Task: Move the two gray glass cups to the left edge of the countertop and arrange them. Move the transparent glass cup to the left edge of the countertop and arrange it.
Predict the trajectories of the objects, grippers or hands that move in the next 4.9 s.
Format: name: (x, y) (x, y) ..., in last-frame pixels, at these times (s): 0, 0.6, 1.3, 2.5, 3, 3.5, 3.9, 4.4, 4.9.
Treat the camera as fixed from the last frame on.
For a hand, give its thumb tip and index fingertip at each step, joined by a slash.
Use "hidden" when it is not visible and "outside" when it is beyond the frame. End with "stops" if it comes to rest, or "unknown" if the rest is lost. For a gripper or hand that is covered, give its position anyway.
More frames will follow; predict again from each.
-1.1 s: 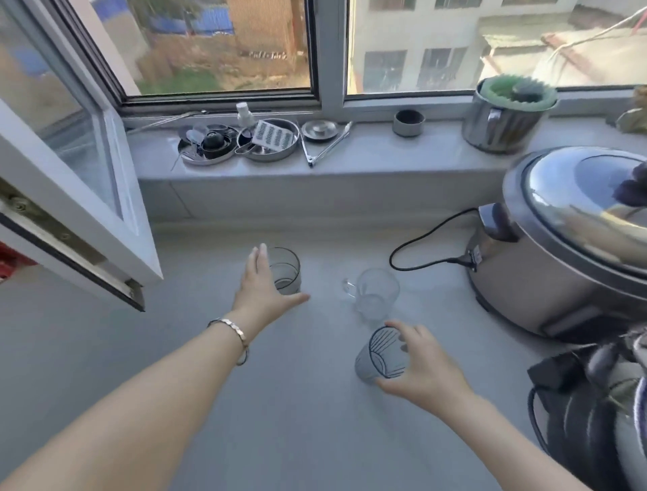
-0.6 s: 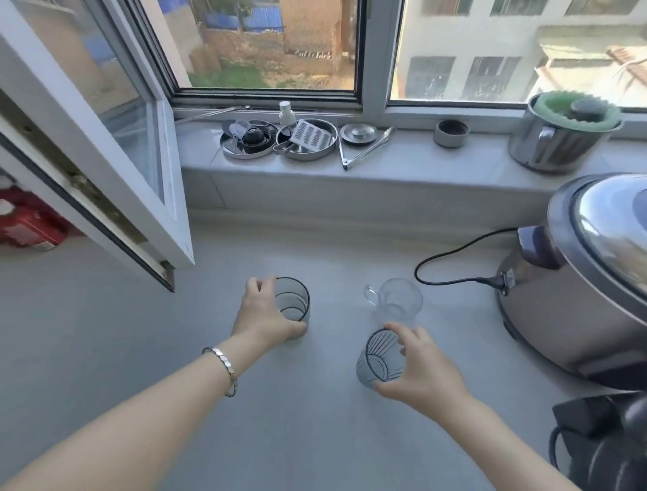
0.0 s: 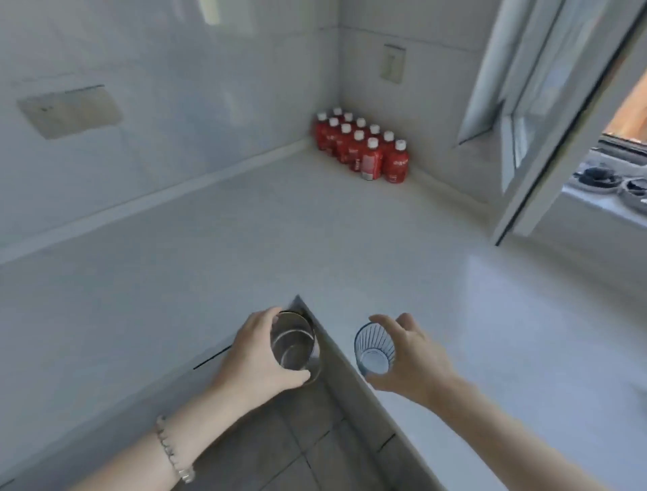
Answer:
gray glass cup with horizontal rings: (295, 346) outside outside outside stops
gray glass cup with vertical ribs: (374, 350) (65, 395) outside outside hidden hidden hidden hidden hidden
left hand: (312, 368)/(283, 301) outside outside outside (98, 312)/(105, 320) (347, 314)/(345, 319) (507, 311)/(505, 312) (585, 348)/(582, 351) (530, 359)/(525, 365)
right hand: (361, 372)/(366, 311) outside outside outside (160, 345)/(188, 332) (415, 382)/(434, 370) (586, 397)/(593, 395) outside outside

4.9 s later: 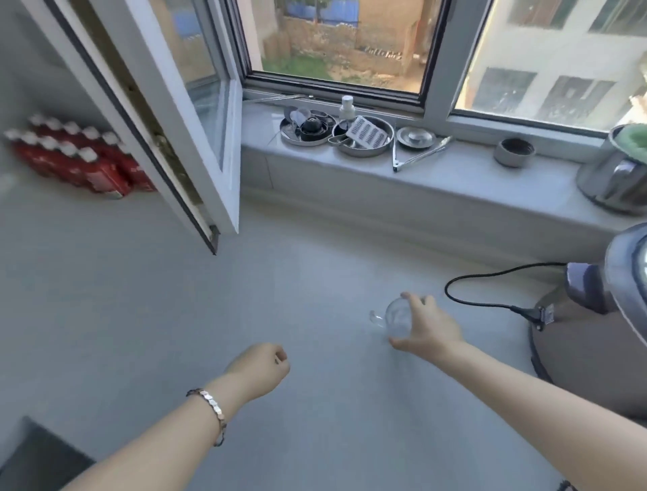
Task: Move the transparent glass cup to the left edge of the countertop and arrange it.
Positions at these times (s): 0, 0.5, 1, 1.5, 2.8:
transparent glass cup with handle: (398, 319) outside outside outside outside
left hand: (286, 357)/(287, 362) outside unknown
right hand: (390, 336)/(401, 293) outside/(33, 475) outside outside outside

